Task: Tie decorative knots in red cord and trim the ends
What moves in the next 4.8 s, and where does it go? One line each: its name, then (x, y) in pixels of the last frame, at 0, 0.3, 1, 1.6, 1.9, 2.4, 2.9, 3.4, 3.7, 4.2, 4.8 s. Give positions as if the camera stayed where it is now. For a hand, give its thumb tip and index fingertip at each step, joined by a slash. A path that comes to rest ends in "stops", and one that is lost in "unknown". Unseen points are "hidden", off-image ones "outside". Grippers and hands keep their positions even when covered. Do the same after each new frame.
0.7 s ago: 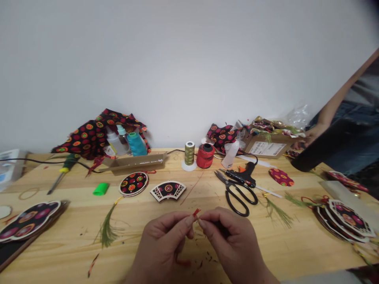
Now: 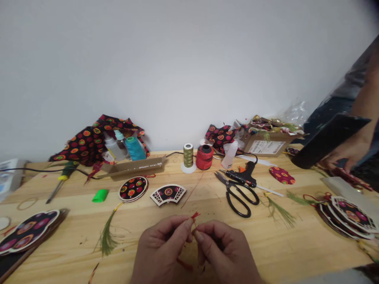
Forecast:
short red cord with gold thread: (194, 216) (193, 216) (194, 221) (198, 230) (206, 242) (198, 225) (196, 225) (197, 226) (197, 225) (197, 224) (200, 226)
left hand: (193, 222)/(193, 221) (192, 222)/(191, 223) (194, 228)/(193, 232) (202, 235)/(203, 246) (202, 244)/(204, 256) (196, 228)/(195, 239) (197, 229)/(198, 241) (199, 229)/(199, 243) (199, 229)/(194, 251) (197, 225)/(190, 255) (204, 231)/(199, 250)
right hand: (195, 233)/(192, 246) (197, 233)/(193, 249) (194, 244)/(190, 265) (208, 243)/(202, 247) (198, 232)/(198, 239) (203, 228)/(193, 231) (199, 228)/(193, 237) (199, 226)/(197, 241) (199, 223)/(198, 236) (202, 222)/(199, 237) (204, 225)/(203, 240)

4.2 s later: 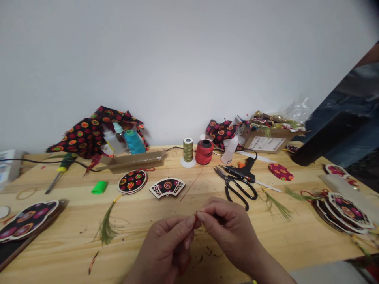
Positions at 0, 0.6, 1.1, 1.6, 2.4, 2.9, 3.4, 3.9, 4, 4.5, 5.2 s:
left hand: (195, 216)/(188, 244) (202, 222)/(197, 240) (202, 223)/(199, 243) (195, 217)/(193, 224) (196, 216)/(193, 218) (193, 215)/(192, 218) (195, 221)/(195, 225) (197, 223)/(195, 239) (196, 222)/(194, 241) (199, 223)/(200, 219) (200, 224)/(203, 217)
right hand: (201, 214)/(197, 228) (203, 217)/(202, 230) (204, 216)/(203, 230) (204, 226)/(196, 225) (199, 238)/(191, 245) (202, 239)/(194, 247) (197, 227)/(194, 206) (197, 215)/(199, 223) (197, 215)/(200, 222) (200, 212)/(204, 223) (201, 212)/(204, 222)

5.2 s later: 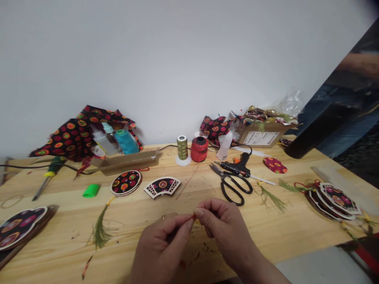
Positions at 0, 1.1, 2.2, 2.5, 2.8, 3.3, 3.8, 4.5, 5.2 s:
short red cord with gold thread: (194, 216) (190, 213) (182, 206) (184, 208) (187, 211) (183, 206) (190, 210) (193, 211) (192, 216)
left hand: (194, 222)/(198, 215) (187, 218)/(193, 220) (182, 209)/(183, 213) (181, 212)/(186, 215) (185, 215)/(188, 222) (182, 210)/(187, 214) (188, 213)/(193, 228) (191, 216)/(195, 232) (192, 220)/(195, 230)
right hand: (195, 210)/(198, 220) (192, 227)/(188, 238) (196, 225)/(193, 236) (195, 236)/(191, 204) (186, 222)/(188, 220) (199, 224)/(193, 234) (202, 213)/(198, 221) (199, 214)/(198, 222) (207, 223)/(202, 230)

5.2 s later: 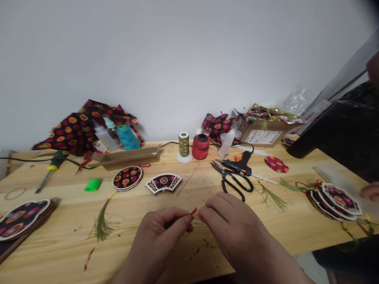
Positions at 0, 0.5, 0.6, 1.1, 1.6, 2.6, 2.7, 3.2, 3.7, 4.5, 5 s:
short red cord with gold thread: (194, 212) (202, 227) (197, 217) (191, 209) (190, 206) (188, 205) (187, 205) (190, 210) (189, 209) (188, 208) (191, 211)
left hand: (193, 216)/(196, 226) (200, 230)/(203, 245) (195, 222)/(198, 237) (189, 216)/(194, 217) (188, 215)/(191, 208) (184, 210)/(192, 214) (184, 210)/(192, 215) (187, 215)/(192, 218) (189, 213)/(192, 215) (186, 211)/(189, 212) (192, 215)/(193, 218)
right hand: (208, 219)/(203, 226) (199, 214)/(194, 223) (198, 214)/(193, 221) (201, 221)/(191, 223) (201, 223)/(190, 221) (218, 187)/(214, 204) (224, 184)/(219, 188) (189, 231)/(187, 203) (199, 207)/(196, 214) (194, 217)/(189, 220) (204, 222)/(196, 227)

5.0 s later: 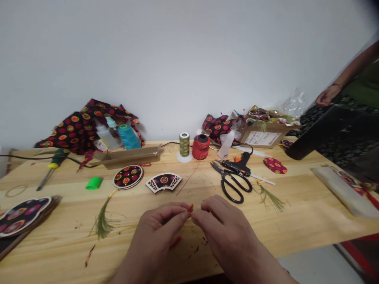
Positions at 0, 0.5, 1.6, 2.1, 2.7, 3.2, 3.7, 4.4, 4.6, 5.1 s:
short red cord with gold thread: (191, 209) (197, 220) (188, 208) (189, 206) (189, 206) (189, 206) (190, 205) (194, 223) (198, 227) (192, 212)
left hand: (191, 213)/(193, 216) (198, 223)/(205, 227) (189, 211)/(191, 213) (187, 208)/(189, 208) (187, 205)/(191, 206) (188, 206)/(191, 209) (189, 207)/(194, 207) (199, 225)/(208, 222) (197, 226)/(203, 232) (190, 214)/(195, 220)
right hand: (203, 220)/(195, 225) (197, 210)/(192, 219) (196, 216)/(191, 222) (192, 219)/(184, 224) (191, 223)/(183, 227) (194, 223)/(185, 225) (194, 222)/(185, 226) (199, 217)/(194, 226) (196, 216)/(193, 224) (197, 217)/(193, 215)

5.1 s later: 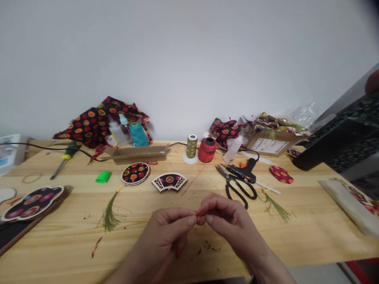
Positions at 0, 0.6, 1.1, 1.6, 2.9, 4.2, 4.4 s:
short red cord with gold thread: (200, 214) (200, 216) (200, 215) (201, 215) (194, 204) (198, 212) (203, 229)
left hand: (197, 215)/(201, 221) (198, 216)/(204, 214) (200, 215)/(205, 218) (201, 219)/(207, 222) (194, 211)/(196, 214) (197, 215)/(201, 220) (207, 231)/(211, 246)
right hand: (204, 219)/(201, 217) (200, 214)/(202, 219) (199, 213)/(200, 218) (202, 209)/(203, 218) (201, 221)/(196, 225) (209, 228)/(202, 234) (210, 219)/(206, 233)

